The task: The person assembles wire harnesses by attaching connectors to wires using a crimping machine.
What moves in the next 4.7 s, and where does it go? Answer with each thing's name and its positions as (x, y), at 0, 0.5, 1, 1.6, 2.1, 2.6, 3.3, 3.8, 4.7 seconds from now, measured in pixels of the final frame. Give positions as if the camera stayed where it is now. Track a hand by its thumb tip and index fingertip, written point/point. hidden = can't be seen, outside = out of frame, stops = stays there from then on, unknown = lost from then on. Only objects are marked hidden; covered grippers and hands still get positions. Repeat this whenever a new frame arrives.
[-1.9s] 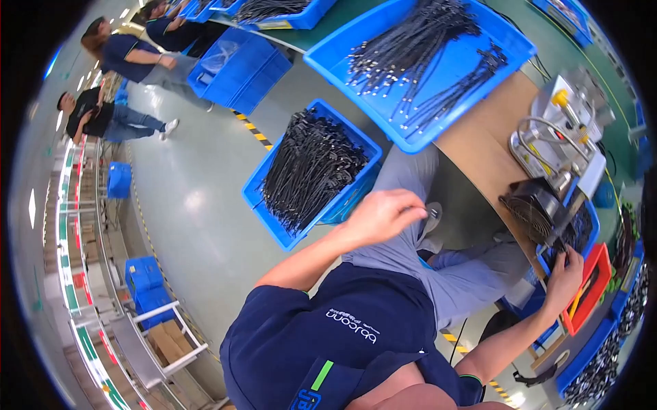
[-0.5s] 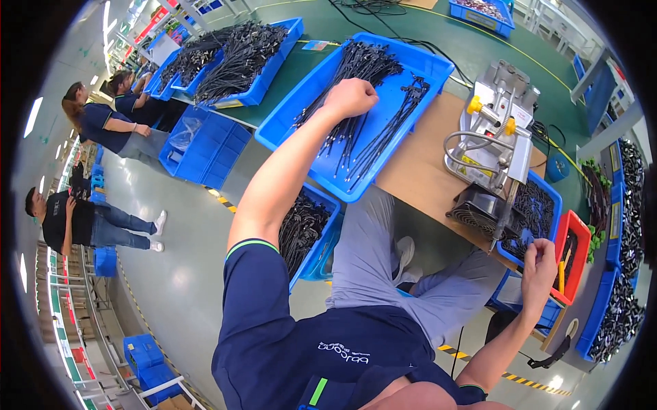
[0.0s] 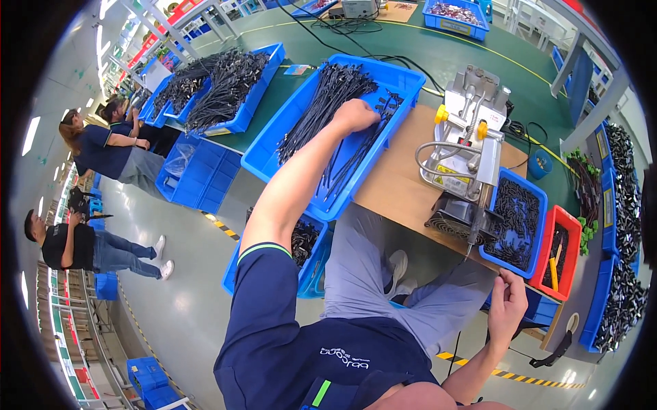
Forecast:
thin black cable with connector: (372, 121) (408, 158) (429, 297) (424, 295) (428, 295) (432, 297) (432, 282) (434, 282) (428, 284)
left hand: (374, 120)/(367, 122) (386, 179)/(397, 157) (423, 300)/(426, 299) (430, 298)/(428, 296) (431, 301)/(432, 296) (427, 301)/(426, 299) (431, 288)/(433, 281) (436, 287)/(436, 279) (431, 289)/(430, 285)
right hand: (499, 280)/(501, 274) (472, 293)/(476, 288) (450, 300)/(453, 292) (446, 301)/(450, 290) (439, 302)/(442, 293) (555, 287)/(559, 284) (445, 298)/(452, 288) (445, 295)/(450, 286) (441, 295)/(447, 282)

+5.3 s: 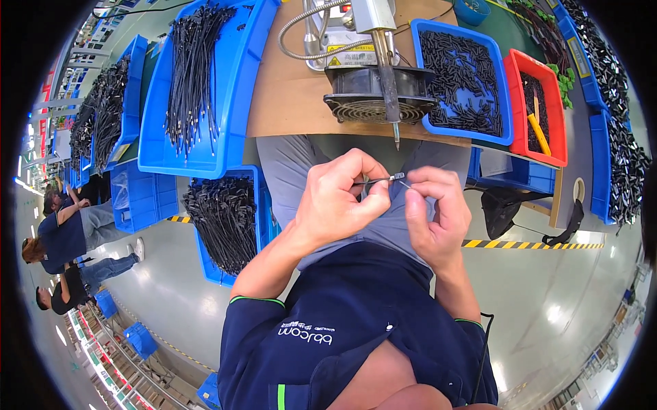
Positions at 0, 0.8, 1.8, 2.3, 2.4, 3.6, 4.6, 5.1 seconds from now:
thin black cable with connector: (376, 180) (379, 166) (377, 151) (378, 150) (378, 150) (325, 200) (343, 183) (363, 187)
left hand: (379, 186)/(373, 179) (383, 173)/(376, 165) (379, 154)/(374, 148) (381, 158)/(371, 149) (381, 159)/(371, 150) (329, 210)/(322, 208) (315, 201)/(317, 186) (357, 194)/(360, 186)
right hand: (407, 189)/(416, 185) (403, 176)/(412, 177) (399, 161)/(411, 161) (398, 168)/(408, 166) (398, 168)/(408, 166) (356, 196)/(355, 193) (352, 181)/(349, 192) (376, 191)/(375, 193)

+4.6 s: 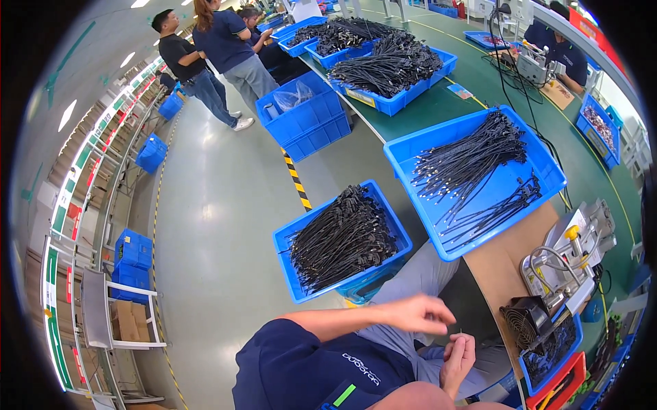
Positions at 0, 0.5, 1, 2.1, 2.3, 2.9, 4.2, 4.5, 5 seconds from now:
thin black cable with connector: (454, 334) (460, 348) (452, 351) (515, 196) hidden hidden hidden hidden hidden
thin black cable with connector: hidden hidden hidden hidden (499, 179) (498, 314) (469, 380) stops
left hand: (440, 329)/(447, 322) (463, 353)/(467, 350) (457, 347)/(458, 345) (514, 193)/(503, 184) (516, 179)/(502, 181) (518, 299)/(517, 282) (462, 382)/(463, 379) stops
right hand: (460, 339)/(450, 341) (456, 354)/(452, 354) (453, 369)/(450, 367) (465, 375)/(459, 372) (465, 377)/(460, 374) (539, 380)/(542, 378) (481, 387)/(487, 380) (478, 388)/(484, 381) (468, 390)/(479, 382)

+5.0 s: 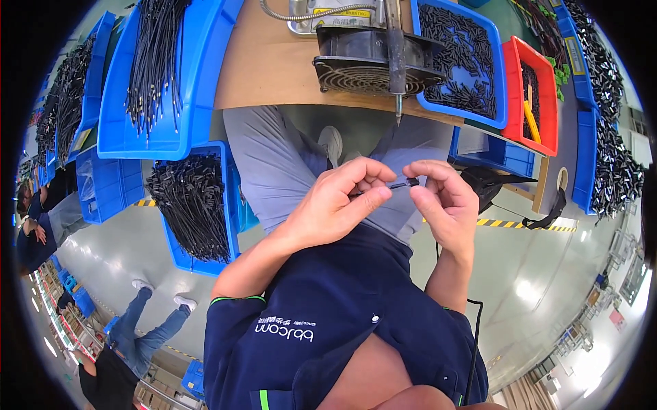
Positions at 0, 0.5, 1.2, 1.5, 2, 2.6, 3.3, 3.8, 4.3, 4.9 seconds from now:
thin black cable with connector: (388, 187) (382, 188) (385, 170) (379, 169) (376, 173) (368, 171) (366, 156) (369, 146) (370, 129) (371, 128)
left hand: (384, 195)/(384, 184) (381, 195)/(376, 190) (382, 179)/(382, 173) (385, 177)/(386, 161) (384, 180)/(380, 170) (374, 178)/(367, 171) (370, 161)/(362, 151) (375, 151)/(370, 139) (376, 134)/(368, 123) (378, 134)/(369, 123)
right hand: (407, 195)/(409, 175) (520, 163)/(523, 160) (403, 191)/(407, 171) (398, 181)/(401, 169) (396, 183)/(400, 169) (424, 172)/(415, 162) (389, 169)/(398, 167) (395, 158)/(404, 157) (395, 143)/(407, 144) (395, 140)/(407, 141)

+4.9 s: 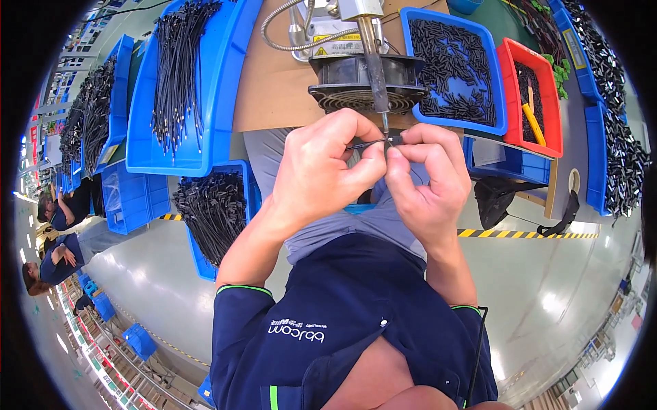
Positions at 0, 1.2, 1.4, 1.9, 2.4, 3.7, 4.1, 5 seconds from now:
thin black cable with connector: (368, 143) (362, 166) (364, 176) (377, 179) (342, 189) (165, 110) (243, 31) hidden
left hand: (374, 149)/(365, 139) (370, 169)/(368, 166) (373, 182)/(370, 179) (371, 187)/(369, 185) (338, 193)/(337, 190) (161, 111)/(162, 104) (241, 22)/(236, 25) (245, 9)/(237, 10)
right hand: (391, 154)/(400, 153) (403, 177)/(407, 164) (391, 185)/(391, 172) (398, 188)/(396, 178) (481, 103)/(486, 99) (503, 129)/(499, 125) (474, 169)/(472, 166) (431, 170)/(431, 168)

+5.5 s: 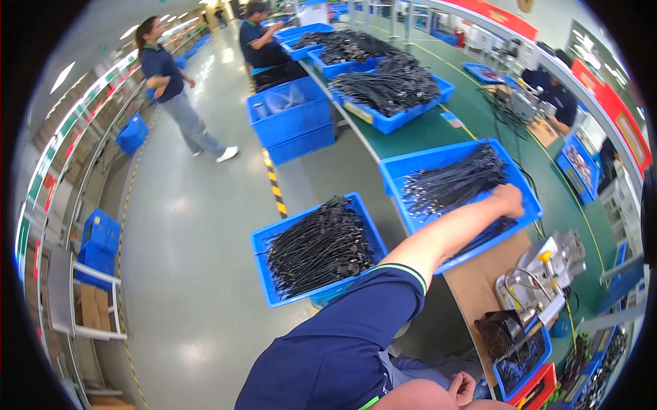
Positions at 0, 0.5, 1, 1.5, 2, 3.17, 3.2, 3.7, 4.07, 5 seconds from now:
thin black cable with connector: (503, 205) (585, 210) (441, 369) (448, 378) (445, 376) (451, 381) (452, 381) (450, 371) (447, 371) (460, 366)
left hand: (517, 213)/(511, 206) (568, 212)/(574, 203) (437, 370)/(434, 371) (442, 376)/(438, 377) (443, 378)/(439, 377) (450, 376)/(445, 377) (450, 376)/(446, 376) (450, 375)/(455, 369) (447, 376)/(448, 370) (458, 370)/(459, 364)
right hand: (454, 378)/(458, 376) (450, 367)/(453, 363) (454, 387)/(455, 384) (462, 386)/(467, 380) (452, 384)/(457, 377) (453, 392)/(465, 386) (451, 391)/(463, 385) (448, 383)/(457, 379) (446, 383)/(456, 378) (460, 382)/(464, 384)

